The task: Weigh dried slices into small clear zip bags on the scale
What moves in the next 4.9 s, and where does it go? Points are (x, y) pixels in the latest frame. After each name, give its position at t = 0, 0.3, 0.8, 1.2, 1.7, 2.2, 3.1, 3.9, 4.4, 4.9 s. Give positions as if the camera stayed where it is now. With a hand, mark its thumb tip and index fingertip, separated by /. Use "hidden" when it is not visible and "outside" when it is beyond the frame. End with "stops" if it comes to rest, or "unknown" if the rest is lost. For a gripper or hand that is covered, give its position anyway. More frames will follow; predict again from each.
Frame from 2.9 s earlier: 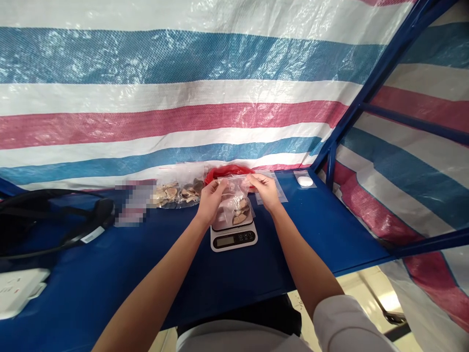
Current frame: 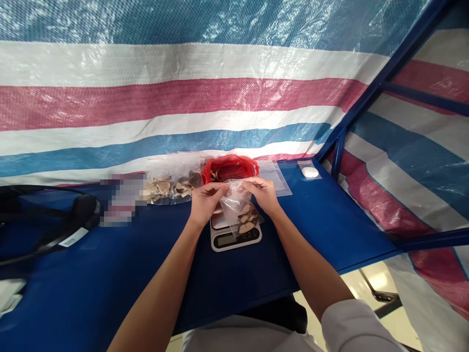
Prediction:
clear zip bag full of dried slices: (239, 209) (238, 211) (238, 210) (238, 205) (237, 206) (237, 205) (235, 201) (175, 177) (155, 173) (163, 172)
left hand: (230, 187)/(228, 189) (232, 187)/(230, 191) (233, 187)/(231, 189) (238, 183)/(234, 183) (236, 183)/(234, 184) (231, 182)/(230, 185) (225, 176)/(227, 183) (159, 177)/(161, 169) (154, 177)/(155, 166) (162, 180)/(167, 173)
right hand: (241, 183)/(241, 188) (239, 186)/(237, 189) (242, 185)/(239, 190) (243, 183)/(241, 188) (244, 183)/(241, 187) (244, 182)/(242, 186) (245, 182)/(241, 182) (176, 162)/(177, 163) (154, 164)/(154, 162) (175, 185)/(173, 178)

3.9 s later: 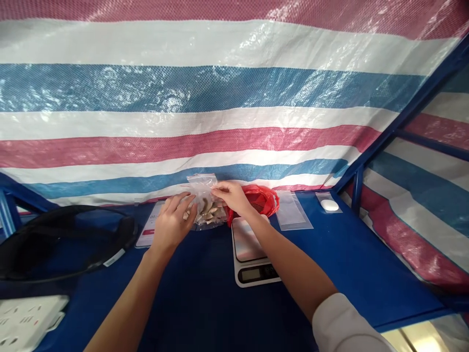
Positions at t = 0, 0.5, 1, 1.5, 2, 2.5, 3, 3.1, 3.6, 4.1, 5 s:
clear zip bag full of dried slices: (207, 203) (189, 198) (194, 197) (191, 205) stops
small clear zip bag: hidden hidden hidden hidden hidden hidden hidden hidden (291, 207) (291, 209) (283, 223)
left hand: (196, 205)/(198, 197) (190, 204)/(192, 193) (195, 206)/(198, 198) (197, 206)/(199, 199) (221, 236)/(225, 225) (226, 239)/(226, 225) (227, 239)/(226, 224) (227, 239)/(226, 224) (227, 240)/(226, 225) (227, 240)/(227, 225) (242, 217)/(243, 212)
right hand: (210, 191)/(211, 192) (190, 191)/(190, 189) (205, 211)/(204, 204) (210, 211)/(209, 204) (277, 220)/(271, 211) (284, 228)/(280, 217) (285, 228)/(281, 217) (285, 227)/(281, 216) (284, 218)/(282, 210) (288, 216)/(283, 216) (283, 220)/(275, 217)

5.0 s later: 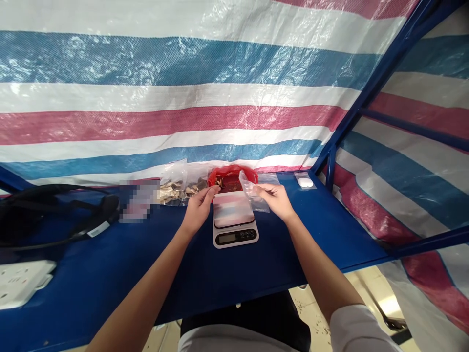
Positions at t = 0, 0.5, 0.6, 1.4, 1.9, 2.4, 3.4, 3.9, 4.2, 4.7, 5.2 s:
small clear zip bag: (254, 193) (240, 196) (239, 195) (225, 200) (226, 203) (227, 197) (224, 201) (223, 200) (226, 198) (230, 199) (225, 198)
left hand: (216, 188)/(220, 187) (227, 186)/(231, 180) (228, 187)/(231, 182) (226, 185)/(225, 184) (222, 184)/(222, 186) (223, 180)/(220, 184) (225, 181)/(223, 190) (222, 184)/(215, 192) (225, 182)/(222, 178) (241, 200)/(221, 172) (233, 194)/(226, 176)
right hand: (253, 189)/(247, 189) (244, 188)/(241, 187) (244, 188)/(241, 187) (229, 178)/(226, 175) (232, 180)/(230, 179) (232, 178)/(231, 182) (225, 186)/(228, 193) (234, 185)/(234, 188) (234, 183)/(235, 188) (229, 182)/(230, 187) (235, 178)/(235, 184)

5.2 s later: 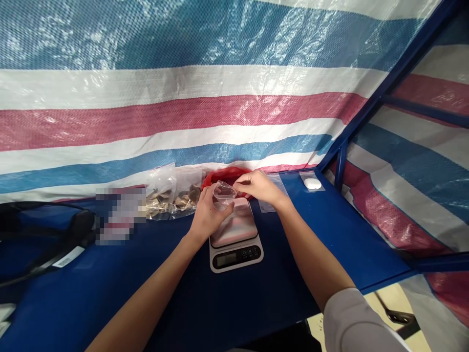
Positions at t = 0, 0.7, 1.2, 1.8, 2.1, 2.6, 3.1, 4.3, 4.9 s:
small clear zip bag: (223, 210) (224, 210) (216, 211) (201, 213) (198, 213) (198, 211) (198, 211) (205, 213) (198, 208)
left hand: (232, 204)/(222, 183) (232, 212)/(222, 182) (231, 203)/(221, 183) (217, 200)/(208, 184) (214, 197)/(206, 184) (214, 197)/(206, 184) (214, 197)/(206, 184) (223, 198)/(216, 184) (210, 194)/(203, 181)
right hand: (234, 186)/(234, 192) (224, 195)/(223, 198) (223, 190)/(220, 192) (225, 182)/(222, 183) (216, 187)/(218, 186) (216, 191)/(216, 189) (220, 191)/(216, 192) (210, 191)/(201, 193) (221, 185)/(216, 186)

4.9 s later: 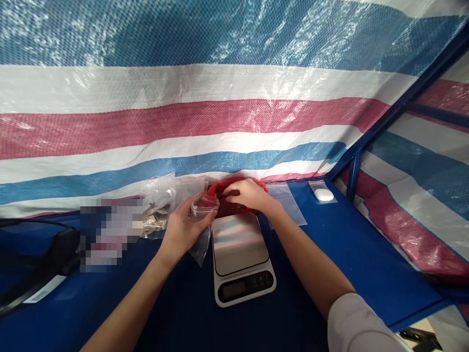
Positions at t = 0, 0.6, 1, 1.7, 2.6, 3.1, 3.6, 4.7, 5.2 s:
small clear zip bag: (202, 227) (199, 226) (199, 226) (201, 228) (211, 234) (210, 234) (202, 227) (201, 226) (210, 231)
left hand: (216, 210)/(207, 194) (212, 208)/(202, 192) (214, 209)/(204, 193) (215, 211)/(208, 194) (229, 224)/(221, 195) (230, 225)/(221, 195) (217, 211)/(210, 194) (213, 209)/(206, 193) (227, 221)/(222, 195)
right hand: (228, 198)/(221, 199) (212, 206)/(213, 203) (214, 208)/(212, 206) unknown

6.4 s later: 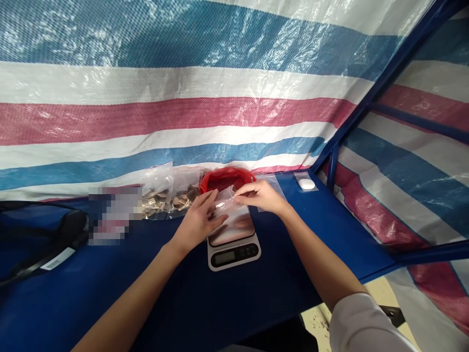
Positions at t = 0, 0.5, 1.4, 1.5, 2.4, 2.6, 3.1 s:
left hand: (226, 215)/(219, 190) (222, 222)/(221, 206) (201, 232)/(200, 216) (200, 233)/(198, 217) (201, 234)/(200, 217) (201, 234)/(200, 217) (201, 230)/(202, 215)
right hand: (234, 201)/(233, 201) (250, 202)/(249, 202) (263, 222)/(258, 210) (263, 223)/(258, 208) unknown

